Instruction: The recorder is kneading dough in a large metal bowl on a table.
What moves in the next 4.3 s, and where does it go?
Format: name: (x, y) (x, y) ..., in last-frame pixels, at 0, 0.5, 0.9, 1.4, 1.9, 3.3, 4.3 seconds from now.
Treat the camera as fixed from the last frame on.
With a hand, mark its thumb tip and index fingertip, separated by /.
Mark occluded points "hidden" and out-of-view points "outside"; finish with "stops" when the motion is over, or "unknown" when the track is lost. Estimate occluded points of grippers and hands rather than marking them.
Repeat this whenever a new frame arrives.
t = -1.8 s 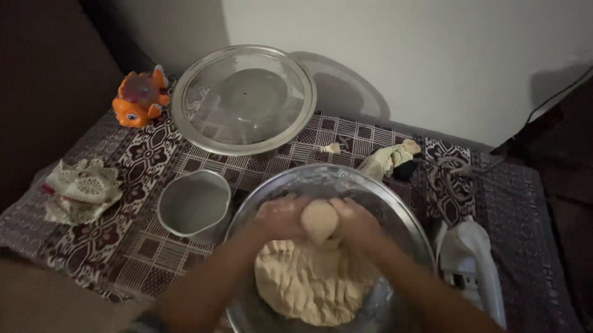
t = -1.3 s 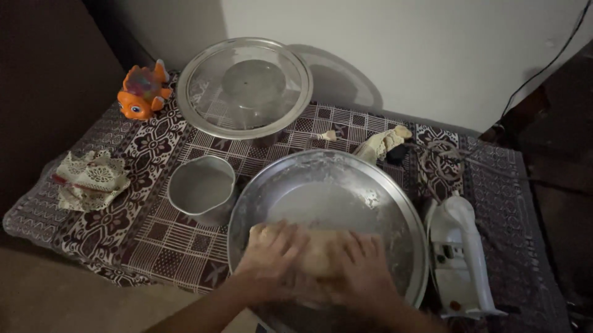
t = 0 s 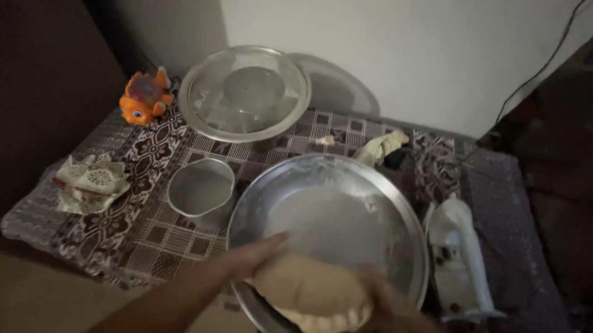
beige lump of dough: (312, 291) (338, 236) (298, 245) (316, 248) (312, 254) (308, 260) (308, 252)
left hand: (285, 232)/(291, 247) (295, 194)/(298, 194) (305, 239)/(306, 210) (342, 273)/(328, 223) (317, 312)/(306, 286) (315, 261)/(305, 250) (283, 165)/(294, 192)
right hand: (355, 275)/(354, 257) (367, 237)/(355, 220) (331, 268)/(324, 247) (352, 251)/(346, 255) unknown

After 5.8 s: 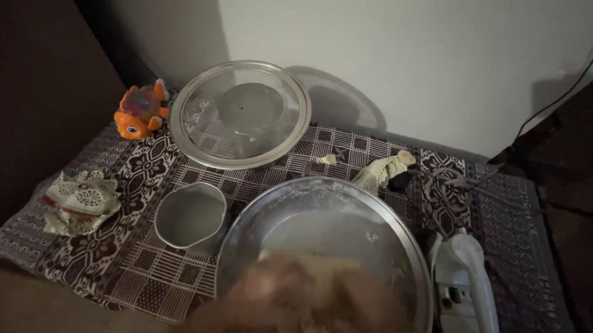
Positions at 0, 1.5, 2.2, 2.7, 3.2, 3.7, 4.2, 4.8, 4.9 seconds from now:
beige lump of dough: (317, 282) (311, 311) (318, 306) (313, 301) (300, 284) (302, 290) (279, 283) (274, 283) (272, 281)
left hand: (302, 308)/(309, 274) (274, 264)/(282, 278) (282, 312)/(279, 264) (305, 297)/(302, 258) (287, 259)/(290, 236) (257, 255)/(278, 245) (251, 251)/(246, 236) (254, 248)/(256, 223) (224, 210)/(223, 200)
right hand: (340, 323)/(338, 284) (362, 286)/(346, 304) (355, 288)/(342, 273) (335, 285)/(341, 258) (315, 258)/(313, 241) (350, 270)/(327, 261) (317, 256)/(322, 244) (290, 269)/(293, 239) (314, 247)/(309, 231)

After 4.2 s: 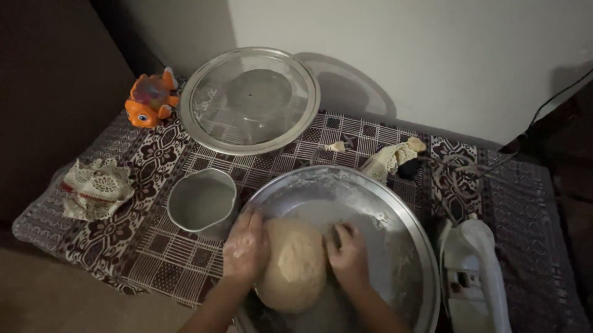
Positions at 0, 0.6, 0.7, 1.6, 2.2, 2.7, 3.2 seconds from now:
left hand: (263, 232)/(258, 218) (266, 229)/(267, 205) (236, 192)/(234, 182) (294, 264)/(294, 232) (293, 278)/(287, 231) (307, 309)/(316, 288) (328, 271)/(320, 235)
right hand: (329, 238)/(333, 227) (302, 250)/(305, 221) (327, 228)/(321, 214) (357, 222)/(351, 220) (366, 225)/(362, 225) (371, 224)/(365, 224) (363, 224)/(359, 225)

